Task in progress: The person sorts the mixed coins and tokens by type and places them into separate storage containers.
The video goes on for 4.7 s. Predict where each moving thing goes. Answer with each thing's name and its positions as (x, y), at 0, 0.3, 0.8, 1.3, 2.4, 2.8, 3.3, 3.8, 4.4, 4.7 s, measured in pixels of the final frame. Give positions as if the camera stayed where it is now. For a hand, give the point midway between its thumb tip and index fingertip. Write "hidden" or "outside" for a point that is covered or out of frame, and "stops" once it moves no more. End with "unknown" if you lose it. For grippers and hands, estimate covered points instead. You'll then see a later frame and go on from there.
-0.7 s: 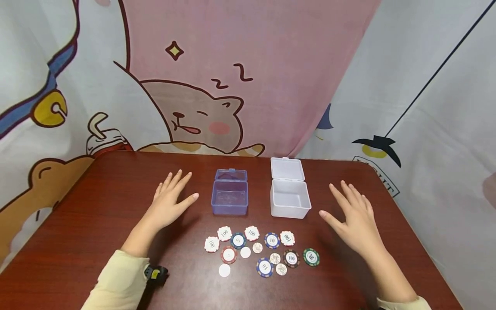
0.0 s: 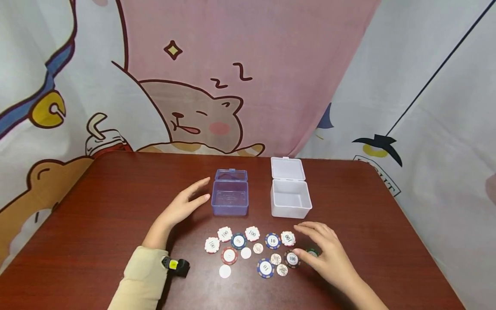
silver coin: (282, 270) (282, 270) (282, 270) (281, 270) (278, 267) (268, 252) (257, 229) (247, 209) (238, 194) (237, 192)
right hand: (300, 241) (292, 256) (288, 270) (287, 272) (288, 265) (278, 253) (269, 230) (258, 210) (248, 195) (247, 192)

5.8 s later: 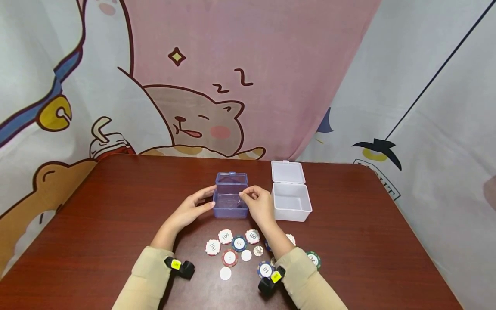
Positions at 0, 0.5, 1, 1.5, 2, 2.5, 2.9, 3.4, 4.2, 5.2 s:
silver coin: (246, 255) (246, 255) (246, 255) (246, 255) (246, 255) (246, 255) (248, 255) (248, 253) (246, 252) (238, 216)
right hand: (247, 194) (244, 200) (246, 219) (250, 241) (253, 253) (252, 256) (252, 256) (252, 255) (254, 251) (246, 216)

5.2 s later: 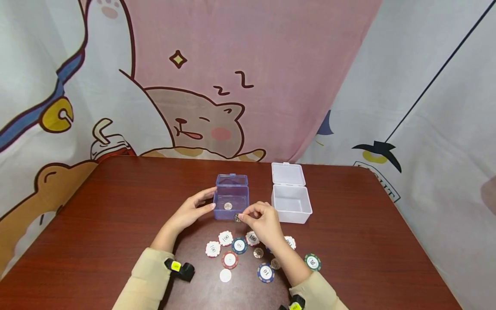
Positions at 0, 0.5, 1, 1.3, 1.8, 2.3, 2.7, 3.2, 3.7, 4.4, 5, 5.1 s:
silver coin: (238, 218) (234, 205) (234, 198) (234, 197) (240, 210) stops
right hand: (247, 217) (243, 205) (243, 197) (243, 197) (243, 195) (241, 202) (246, 214) (251, 231) (259, 245) (263, 254) stops

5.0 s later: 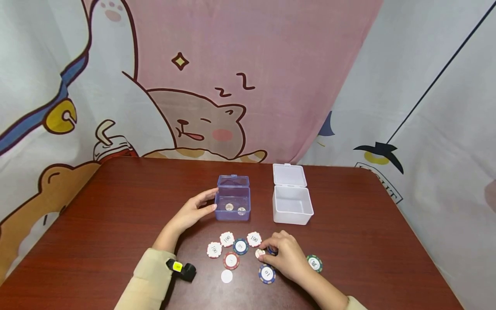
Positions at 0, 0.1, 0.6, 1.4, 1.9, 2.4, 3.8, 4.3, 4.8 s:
silver coin: (260, 254) (260, 254) (262, 255) (256, 244) (250, 230) (244, 217) (237, 195) (238, 196) (241, 208)
right hand: (264, 256) (265, 256) (267, 253) (265, 242) (260, 230) (253, 216) (246, 194) stops

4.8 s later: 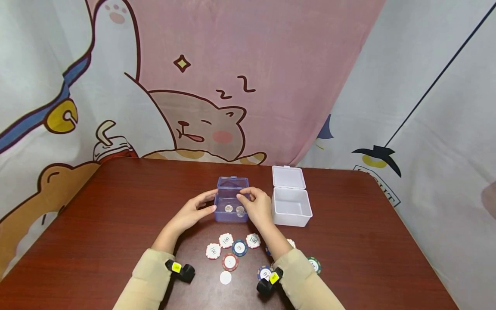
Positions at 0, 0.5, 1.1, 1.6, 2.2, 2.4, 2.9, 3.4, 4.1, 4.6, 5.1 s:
silver coin: (276, 267) (276, 267) (276, 267) (276, 267) (276, 267) (276, 267) (276, 267) (278, 266) (274, 261) (266, 251) (256, 239)
right hand: (244, 195) (246, 203) (252, 225) (265, 239) (278, 260) (278, 265) (280, 270) (282, 269) (281, 258) (274, 247) (264, 237)

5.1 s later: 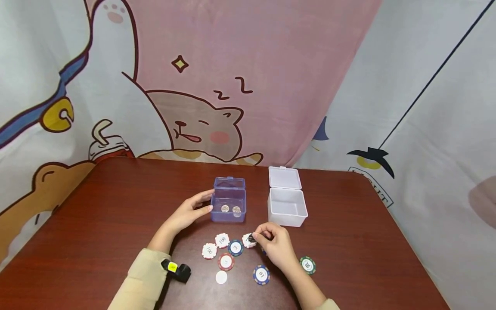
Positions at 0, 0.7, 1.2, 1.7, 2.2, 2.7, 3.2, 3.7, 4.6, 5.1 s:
silver coin: (252, 239) (241, 220) (236, 205) (235, 197) (236, 197) (236, 197) (236, 206) stops
right hand: (260, 237) (249, 217) (245, 203) (244, 194) (243, 194) (243, 195) (240, 197) (236, 205) (223, 251) (223, 275)

